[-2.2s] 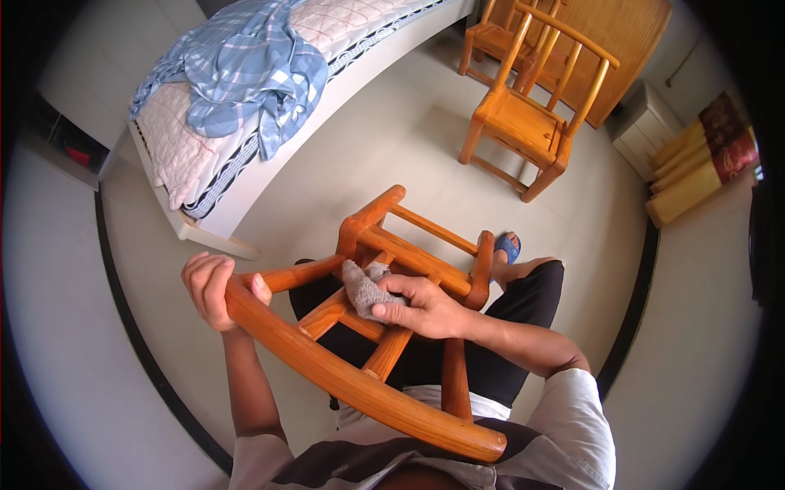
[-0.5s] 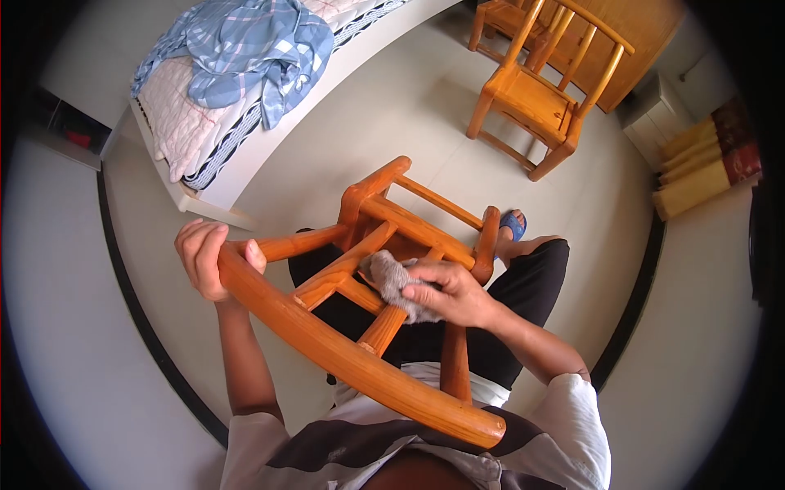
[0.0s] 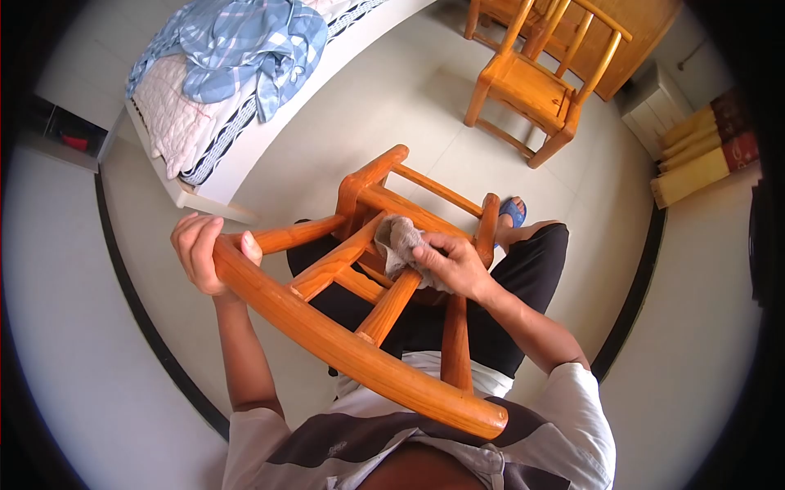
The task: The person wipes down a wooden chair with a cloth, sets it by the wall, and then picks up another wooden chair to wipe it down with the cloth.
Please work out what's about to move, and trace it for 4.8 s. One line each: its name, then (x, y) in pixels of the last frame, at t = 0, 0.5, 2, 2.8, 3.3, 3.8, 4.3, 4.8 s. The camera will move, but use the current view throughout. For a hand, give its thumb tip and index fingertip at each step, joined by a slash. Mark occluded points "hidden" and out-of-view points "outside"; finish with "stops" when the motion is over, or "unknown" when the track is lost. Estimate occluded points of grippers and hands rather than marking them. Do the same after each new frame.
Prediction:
orange-brown wooden chair: (408, 230) (413, 229) (376, 212) (354, 231) (342, 235) (377, 229) (408, 213) (407, 220)
gray cloth: (402, 245) (379, 286) (423, 231) (402, 274) (369, 225) (391, 210) (488, 345) (446, 294)
left hand: (242, 229)/(219, 219) (247, 220)/(222, 208) (254, 199)/(224, 191) (260, 195)/(232, 186) (259, 197)/(230, 190) (260, 192)/(229, 183) (254, 186)/(231, 174) (249, 205)/(224, 195)
right hand: (416, 250)/(411, 252) (407, 308)/(390, 301) (443, 226)/(441, 217) (431, 261)/(421, 257) (358, 195)/(358, 192) (395, 192)/(395, 198) (555, 318)/(528, 325) (455, 269)/(459, 274)

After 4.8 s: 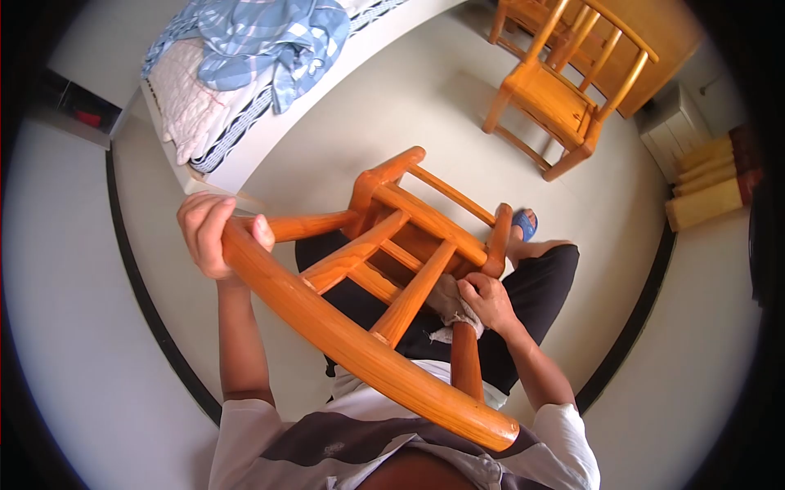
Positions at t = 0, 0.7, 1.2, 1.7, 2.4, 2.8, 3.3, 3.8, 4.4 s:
orange-brown wooden chair: (421, 238) (390, 254) (411, 239) (404, 237) (419, 229) (468, 213) (449, 208) (421, 211) (389, 174)
gray cloth: (451, 306) (289, 209) (341, 209) (358, 208) (504, 236) (490, 107) (417, 82) (397, 87) (255, 83)
left hand: (257, 210)/(231, 199) (260, 211)/(231, 200) (257, 216)/(229, 200) (259, 211)/(230, 199) (273, 178)/(251, 161) (371, 132)/(359, 28) (370, 62)/(356, 62) (365, 120)/(348, 73) (250, 118)/(227, 78)
right hand: (463, 282)/(466, 286) (293, 199)/(280, 174) (348, 231)/(339, 208) (381, 209)/(380, 207) (518, 234)/(505, 232) (532, 121)/(503, 75) (492, 103)/(459, 78) (497, 272)/(524, 244) (459, 137)/(469, 129)

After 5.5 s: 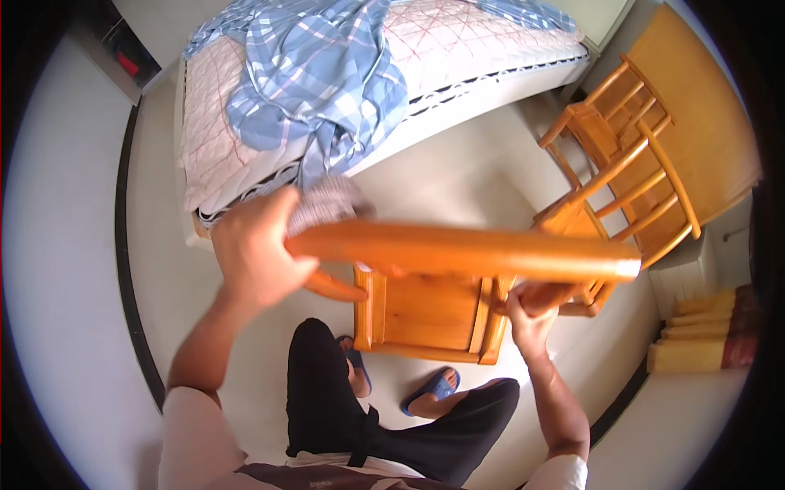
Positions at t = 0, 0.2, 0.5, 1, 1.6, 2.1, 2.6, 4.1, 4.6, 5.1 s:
orange-brown wooden chair: (432, 279) (448, 268) (456, 306) (369, 359) (421, 366) (355, 377) (183, 407) (117, 436) (109, 439) (116, 434)
gray cloth: (329, 206) (376, 224) (432, 271) (444, 335) (489, 335) (518, 335) (229, 364) (107, 408) (87, 407) (84, 388)
left hand: (306, 242)/(294, 208) (340, 247)/(333, 235) (403, 301)/(395, 299) (436, 356)/(434, 342) (411, 377)/(413, 367) (340, 408)/(344, 402) (211, 464)/(214, 460) (149, 476)/(152, 473) (120, 464)/(120, 464) (127, 464)/(125, 468)
right hand: (510, 294)/(516, 293) (514, 311)/(527, 298) (481, 434)/(479, 419) (486, 292)/(472, 300) (538, 333)/(535, 339) (489, 342)/(498, 341) (217, 360)/(233, 351) (98, 402)/(101, 394) (83, 402)/(85, 398) (78, 382)/(81, 378)

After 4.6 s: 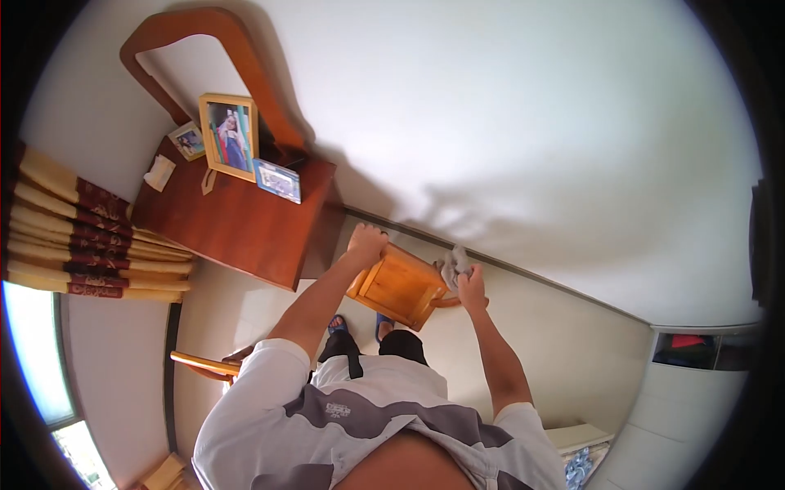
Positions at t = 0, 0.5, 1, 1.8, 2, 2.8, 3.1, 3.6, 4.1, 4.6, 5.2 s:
orange-brown wooden chair: (406, 272) (412, 253) (413, 239) (400, 259) (400, 259) hidden hidden hidden hidden hidden hidden
gray cloth: (455, 266) (485, 235) (488, 265) (431, 268) (352, 337) (302, 470) (288, 480) outside (241, 455) (257, 460) (259, 466)
left hand: (376, 259)/(379, 247) (380, 228)/(380, 211) (377, 200)/(382, 183) (337, 354)/(335, 351) (324, 362)/(329, 355) (299, 476)/(295, 466) outside/(288, 487) outside outside outside outside
right hand: (460, 276)/(464, 270) (494, 240)/(496, 237) (498, 270)/(495, 260) (434, 267)/(427, 262) (357, 330)/(347, 330) (301, 470)/(298, 468) (274, 478)/(287, 480) outside (228, 452)/(236, 459) (251, 460)/(261, 458) (252, 470)/(262, 462)

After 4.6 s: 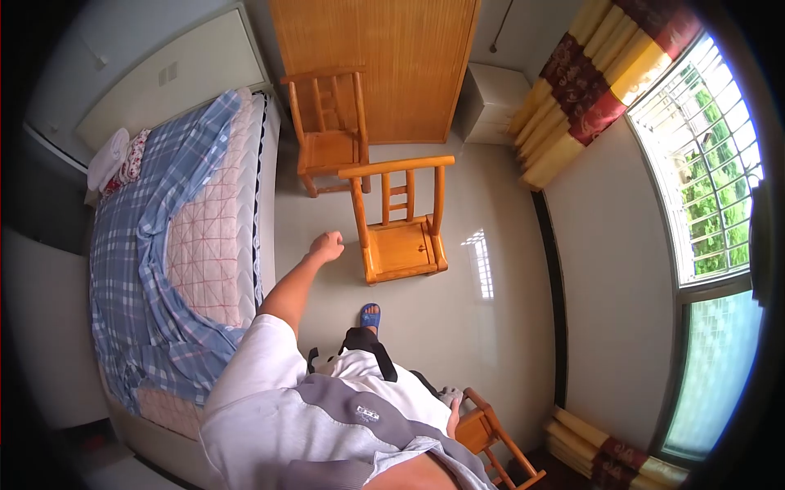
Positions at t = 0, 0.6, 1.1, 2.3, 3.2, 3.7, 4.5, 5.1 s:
gray cloth: (450, 398) (449, 415) (477, 394) (460, 371) (460, 312) (461, 289) (404, 368) (366, 411)
golden wooden chair with a dark knot on the seat: (399, 233) (400, 231) (406, 269) (414, 362) (405, 349) (402, 349) (409, 369) (401, 344)
left hand: (341, 248)/(338, 241) (360, 188)/(356, 173) (379, 284)/(380, 272) (404, 414)/(403, 404) (362, 381)/(359, 379) (338, 374)/(338, 367) (363, 410)/(363, 389) (386, 380)/(384, 380)
right hand: (459, 405)/(447, 398) (456, 412)/(446, 410) (487, 392)/(474, 391) (467, 378)/(468, 366) (470, 317)/(468, 310) (466, 294)/(464, 284) (410, 373)/(417, 367) (376, 411)/(373, 404)

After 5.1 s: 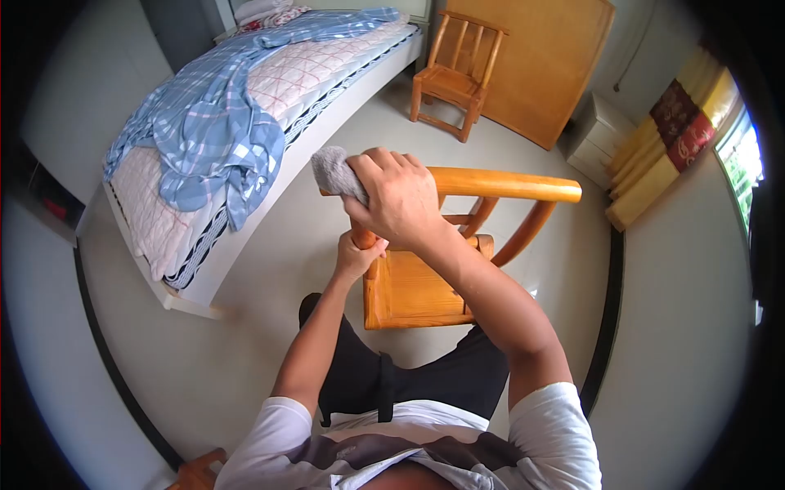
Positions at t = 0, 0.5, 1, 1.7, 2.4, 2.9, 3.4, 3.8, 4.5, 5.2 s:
gray cloth: (339, 174) (550, 190) (294, 231) (550, 238) (528, 266) (487, 285) (474, 300) (482, 279) (480, 283) (454, 290)
golden wooden chair with a dark knot on the seat: (423, 257) (422, 262) (432, 266) (438, 261) (436, 263) (437, 267) (438, 274) (435, 278) (432, 278) (423, 276)
left hand: (387, 238)/(383, 238) (389, 245)/(381, 247) (386, 252)/(368, 226) (375, 253)/(371, 252) (373, 260)/(369, 256) (374, 267)/(367, 263) (373, 276)/(367, 273) (371, 279)/(365, 277) (374, 278)/(369, 278) (379, 271)/(373, 269)
right hand: (352, 194)/(362, 169) (554, 201)/(560, 181) (315, 235)/(314, 220) (562, 236)/(582, 230) (517, 258)/(542, 252) (478, 279)/(494, 276) (480, 291)/(473, 291) (470, 265)/(478, 255) (473, 275)/(481, 253) (443, 301)/(463, 271)

